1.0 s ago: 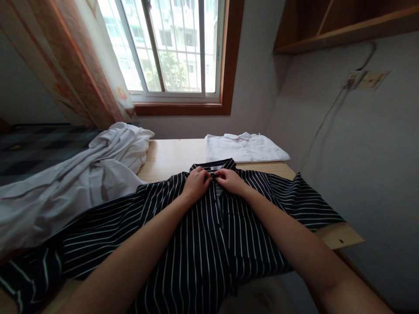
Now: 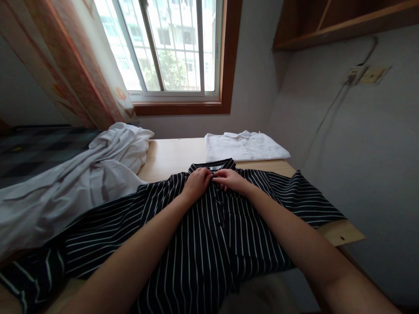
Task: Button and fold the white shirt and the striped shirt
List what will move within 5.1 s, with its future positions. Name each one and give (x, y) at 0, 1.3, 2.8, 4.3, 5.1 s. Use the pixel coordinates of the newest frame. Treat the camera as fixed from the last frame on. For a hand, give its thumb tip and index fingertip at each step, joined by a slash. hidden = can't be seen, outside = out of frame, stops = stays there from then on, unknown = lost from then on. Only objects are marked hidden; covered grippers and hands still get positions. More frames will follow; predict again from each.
left hand: (211, 175)/(210, 177) (209, 175)/(210, 178) (213, 169)/(209, 177) (210, 174)/(209, 169) (212, 178)/(210, 171)
right hand: (213, 181)/(211, 180) (215, 179)/(212, 177) (212, 173)/(212, 174) (212, 177)/(211, 172) (210, 171)/(213, 175)

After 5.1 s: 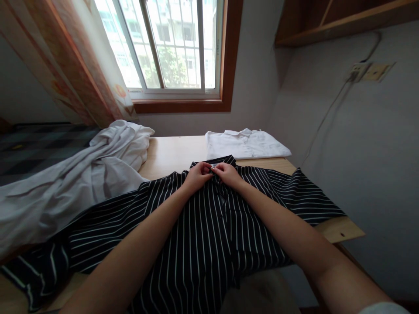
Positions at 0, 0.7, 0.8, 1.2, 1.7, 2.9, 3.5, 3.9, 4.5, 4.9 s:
left hand: (213, 175)/(211, 169) (205, 178)/(206, 174) (208, 181)/(206, 174) (203, 172)/(201, 172) (207, 170)/(206, 174) (188, 170)/(183, 172) (190, 165)/(183, 173) (196, 172)/(184, 178) (194, 166)/(190, 166) (193, 163)/(191, 162)
right hand: (211, 169)/(213, 173) (217, 170)/(216, 172) (217, 173)/(215, 175) (218, 178)/(212, 178) (221, 177)/(212, 177) (237, 163)/(239, 165) (240, 166)/(238, 165) (232, 158)/(238, 171) (233, 161)/(233, 161) (232, 155)/(231, 155)

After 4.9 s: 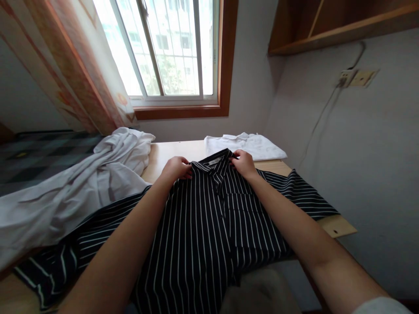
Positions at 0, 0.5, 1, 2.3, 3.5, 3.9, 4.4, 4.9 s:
black shirt with white stripes: (211, 229) (209, 213) (210, 217) stops
left hand: (193, 166)/(192, 166) (188, 152)/(188, 150) (191, 171)/(187, 161) (198, 171)/(196, 162) (218, 187)/(211, 172) (219, 191)/(212, 173) (204, 177)/(206, 178) (208, 181)/(207, 180)
right hand: (230, 159)/(229, 158) (232, 144)/(230, 141) (221, 164)/(221, 158) unknown

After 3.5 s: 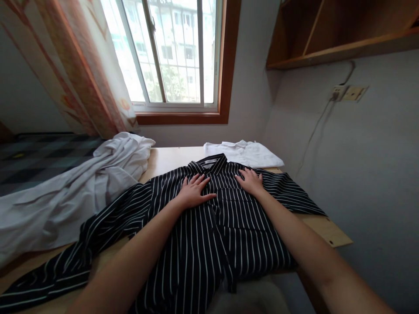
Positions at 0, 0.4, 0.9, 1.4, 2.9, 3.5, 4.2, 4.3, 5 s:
left hand: (216, 194)/(210, 178) (217, 198)/(210, 179) (203, 183)/(204, 184) (206, 187)/(206, 187) (210, 185)/(208, 187) (209, 185)/(209, 183) (208, 185)/(207, 181) stops
right hand: (236, 175)/(239, 171) (226, 178)/(223, 176) (210, 183)/(212, 185) (213, 186)/(212, 186) (213, 183)/(213, 182) (212, 185)/(211, 183) stops

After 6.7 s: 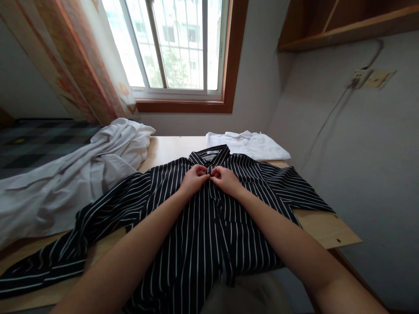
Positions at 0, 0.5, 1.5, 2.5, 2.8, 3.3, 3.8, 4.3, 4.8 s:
left hand: (209, 176)/(207, 171) (210, 177)/(207, 171) (208, 177)/(208, 173) (208, 178)/(209, 170) (208, 178)/(206, 171) (205, 176)/(198, 167) (190, 170)/(185, 163) (192, 169)/(184, 163) (182, 161)/(181, 161)
right hand: (212, 179)/(211, 176) (211, 175)/(211, 177) (211, 173)/(212, 177) (218, 175)/(218, 171) (216, 176)/(217, 170) (219, 173)/(219, 171) (236, 168)/(236, 165) (242, 168)/(244, 169) (234, 159)/(236, 159)

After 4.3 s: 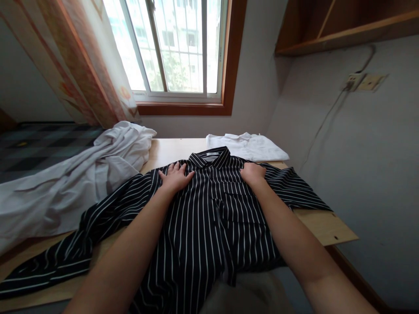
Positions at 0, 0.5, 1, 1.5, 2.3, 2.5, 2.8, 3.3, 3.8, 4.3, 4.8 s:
black shirt with white stripes: (209, 215) (209, 216) (209, 214) (210, 211) (209, 198) (209, 200) (209, 201) (209, 206) stops
left hand: (193, 171)/(185, 164) (184, 162)/(182, 162) (192, 159)/(187, 161) (192, 159)/(187, 160) (191, 140)/(193, 140) (195, 154)/(193, 147) (193, 158)/(191, 149) (203, 166)/(207, 165) (206, 175)/(209, 175) (208, 178)/(211, 177) (211, 179)/(210, 179)
right hand: (242, 169)/(244, 170) (234, 160)/(236, 160) (228, 155)/(230, 153) (228, 151)/(229, 150) (229, 140)/(226, 136) (226, 150)/(224, 144) (225, 154)/(223, 143) (212, 167)/(211, 166) (212, 178)/(212, 173) (214, 180)/(211, 170) (218, 179)/(217, 177)

